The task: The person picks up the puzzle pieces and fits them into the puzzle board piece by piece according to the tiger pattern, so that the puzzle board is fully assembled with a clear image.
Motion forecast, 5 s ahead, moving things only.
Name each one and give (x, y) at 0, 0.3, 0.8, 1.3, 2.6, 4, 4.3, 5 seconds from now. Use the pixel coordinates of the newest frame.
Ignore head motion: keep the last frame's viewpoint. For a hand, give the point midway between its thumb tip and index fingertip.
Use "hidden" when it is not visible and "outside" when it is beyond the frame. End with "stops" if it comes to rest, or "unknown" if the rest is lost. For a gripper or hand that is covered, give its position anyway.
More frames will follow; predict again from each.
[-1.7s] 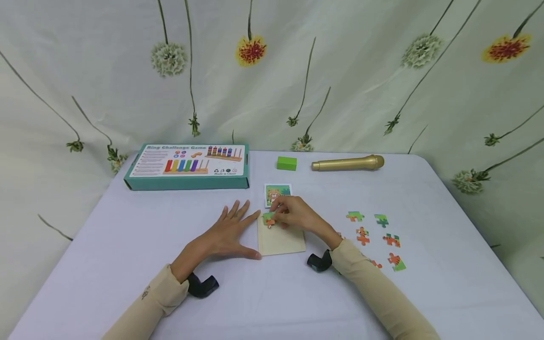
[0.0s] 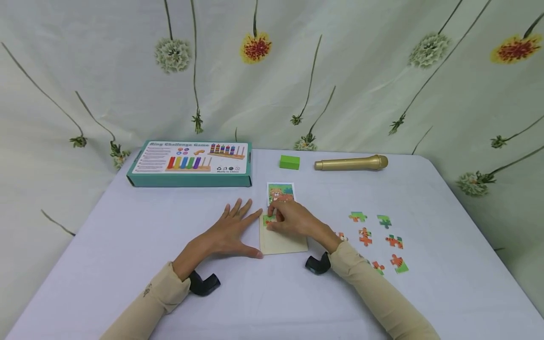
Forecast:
green and orange edge puzzle piece: (358, 216) (358, 216) (358, 216) hidden (358, 217) (355, 209) (353, 209) (348, 203)
right hand: (258, 222) (259, 220) (270, 221) (316, 208) (344, 217) (341, 209) (342, 209) (339, 201)

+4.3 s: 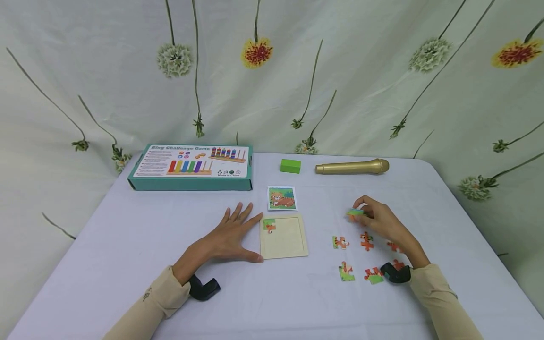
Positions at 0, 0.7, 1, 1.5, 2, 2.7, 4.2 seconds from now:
green and orange edge puzzle piece: (354, 212) (349, 206) (337, 206) (311, 210) (285, 218) (280, 223) (280, 223)
right hand: (343, 213) (340, 205) (329, 206) (304, 210) (279, 215) (273, 219) (272, 218)

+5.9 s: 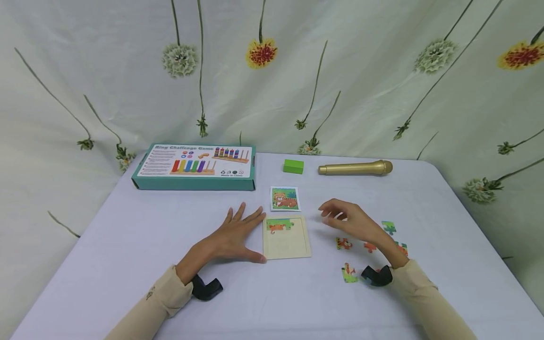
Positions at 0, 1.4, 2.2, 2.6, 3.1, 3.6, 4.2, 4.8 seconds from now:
green and teal corner puzzle piece: (388, 227) (388, 227) (389, 224) (389, 222) (387, 221) (374, 215) (334, 212) (308, 216)
right hand: (310, 215) (376, 218) (377, 225) (377, 222) (380, 218) (366, 212) (326, 209) (300, 213)

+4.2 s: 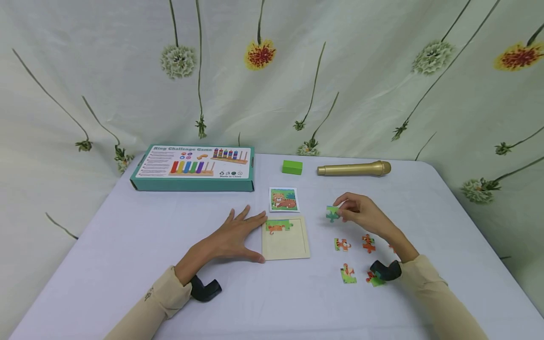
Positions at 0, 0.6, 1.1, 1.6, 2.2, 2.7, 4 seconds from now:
green and teal corner puzzle piece: (332, 212) (306, 217) (297, 222) stops
right hand: (324, 210) (299, 213) (291, 217) (288, 220) (286, 220) (286, 220) (299, 218)

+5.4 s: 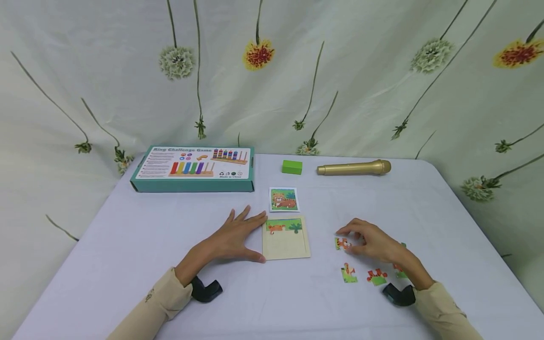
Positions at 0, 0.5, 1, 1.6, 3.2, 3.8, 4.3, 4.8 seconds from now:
tiger face puzzle piece: (343, 244) (342, 242) (342, 241) (341, 241) (318, 232) (298, 237) (282, 238) (275, 237)
right hand: (330, 242) (332, 241) (332, 242) (330, 241) (306, 232) (288, 237) (274, 237) (266, 236)

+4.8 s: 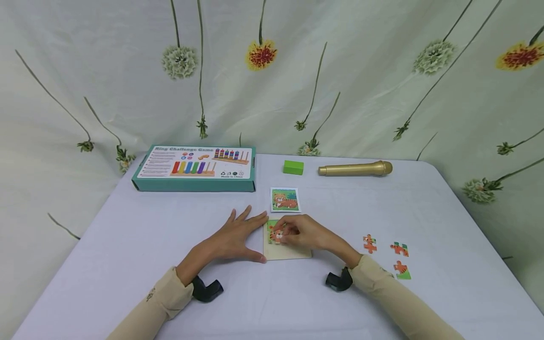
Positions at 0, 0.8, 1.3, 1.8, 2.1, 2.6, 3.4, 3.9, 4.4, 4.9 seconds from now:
right hand: (267, 236) (266, 234) (267, 234) (268, 235) (268, 236) (270, 235) (320, 227) (350, 235) (357, 242) (357, 244)

